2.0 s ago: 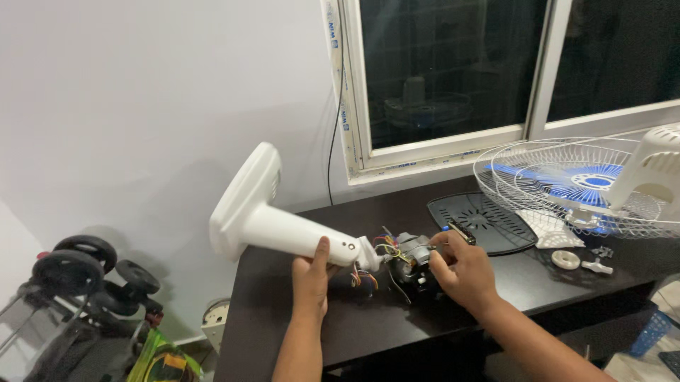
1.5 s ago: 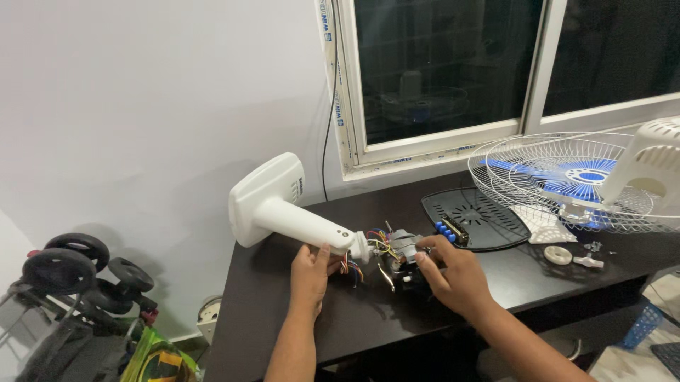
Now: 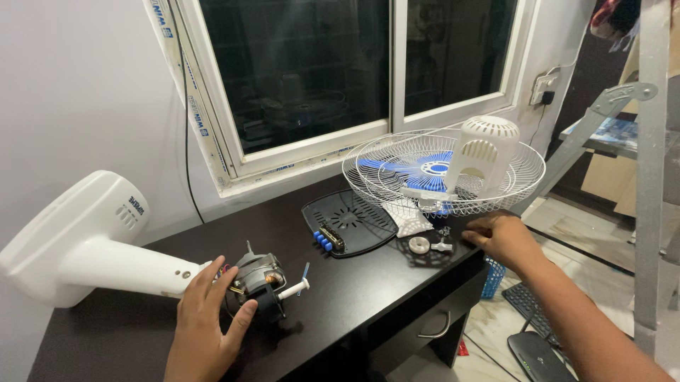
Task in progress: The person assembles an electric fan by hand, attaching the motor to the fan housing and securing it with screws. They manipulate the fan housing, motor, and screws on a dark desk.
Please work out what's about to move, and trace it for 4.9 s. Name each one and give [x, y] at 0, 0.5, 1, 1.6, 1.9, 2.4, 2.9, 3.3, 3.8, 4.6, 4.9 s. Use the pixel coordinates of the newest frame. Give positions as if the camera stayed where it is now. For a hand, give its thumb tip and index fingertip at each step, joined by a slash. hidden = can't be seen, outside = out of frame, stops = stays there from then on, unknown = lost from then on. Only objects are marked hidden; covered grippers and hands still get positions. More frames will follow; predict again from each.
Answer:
small blue screwdriver: [306, 272] [306, 272] [306, 272] [306, 272] [306, 272] [306, 272] [306, 272] [306, 272] [306, 272] [310, 277] [329, 303]
left hand: [251, 301]/[234, 269] [250, 300]/[233, 269] [248, 299]/[232, 271] [246, 298]/[232, 271] [246, 299]/[231, 270] [245, 299]/[233, 273] [246, 300]/[233, 274] [251, 303]/[234, 273] [273, 317]/[245, 270] [281, 316]/[249, 273] [291, 307]/[253, 275]
right hand: [467, 237]/[470, 227] [475, 236]/[474, 230] [465, 240]/[464, 236] [466, 238]/[465, 233] [468, 240]/[468, 235] [482, 268]/[466, 239] [481, 265]/[457, 235] [481, 269]/[460, 236] [452, 297]/[440, 258] [324, 315]/[319, 290] [327, 315]/[321, 297]

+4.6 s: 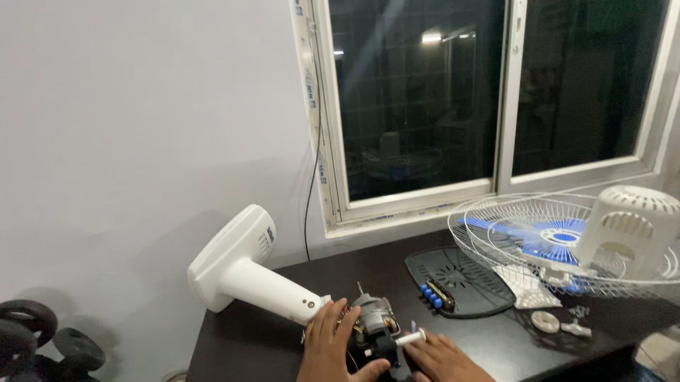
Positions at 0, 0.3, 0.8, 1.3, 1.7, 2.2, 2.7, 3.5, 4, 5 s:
white fan base housing: [251, 274] [251, 274] [258, 263] [340, 244] [337, 245] [326, 239] [318, 226] [317, 218] [284, 233] [252, 269]
metal fan motor with wires: [375, 327] [376, 325] [368, 324] [366, 326] [363, 329] [370, 321] [378, 299] [388, 296] [394, 311] [383, 311]
small blue screwdriver: [413, 328] [429, 361] [445, 372] [452, 366] [447, 375] [417, 317] [392, 269] [399, 268] [407, 275] [418, 284]
left hand: [385, 363]/[354, 312] [394, 356]/[358, 315] [381, 355]/[358, 307] [351, 354]/[339, 315] [354, 353]/[334, 318] [374, 357]/[345, 324] [389, 361]/[365, 317] [359, 243]/[349, 236] [356, 266]/[331, 272] [394, 302]/[381, 274]
right hand: [416, 372]/[410, 342] [416, 373]/[410, 351] [435, 379]/[424, 359] outside/[448, 373] [456, 372]/[455, 360] [435, 329]/[427, 335] [389, 295]/[400, 308] [405, 295]/[410, 304] [409, 308]/[416, 314] [439, 284]/[422, 295]

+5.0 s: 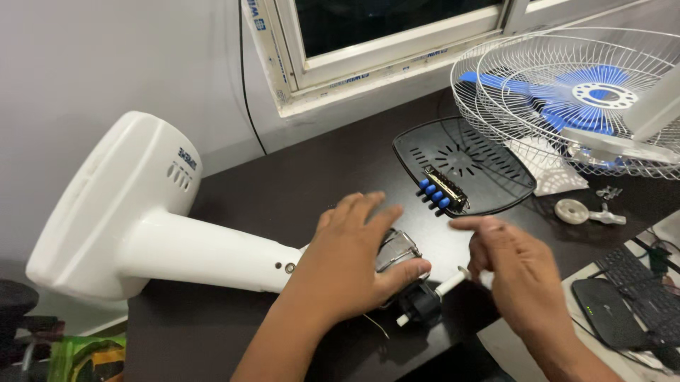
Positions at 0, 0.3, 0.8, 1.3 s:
white fan base housing: [159, 233] [156, 240] [149, 248] [144, 267]
small blue screwdriver: [494, 266] [508, 272] [436, 267] [428, 255]
left hand: [423, 260]/[392, 207] [396, 239]/[393, 231] [388, 231]/[385, 227] [384, 228]/[375, 235]
right hand: [485, 216]/[451, 226] [525, 241]/[481, 236] [455, 280]/[446, 265] [440, 271]/[439, 255]

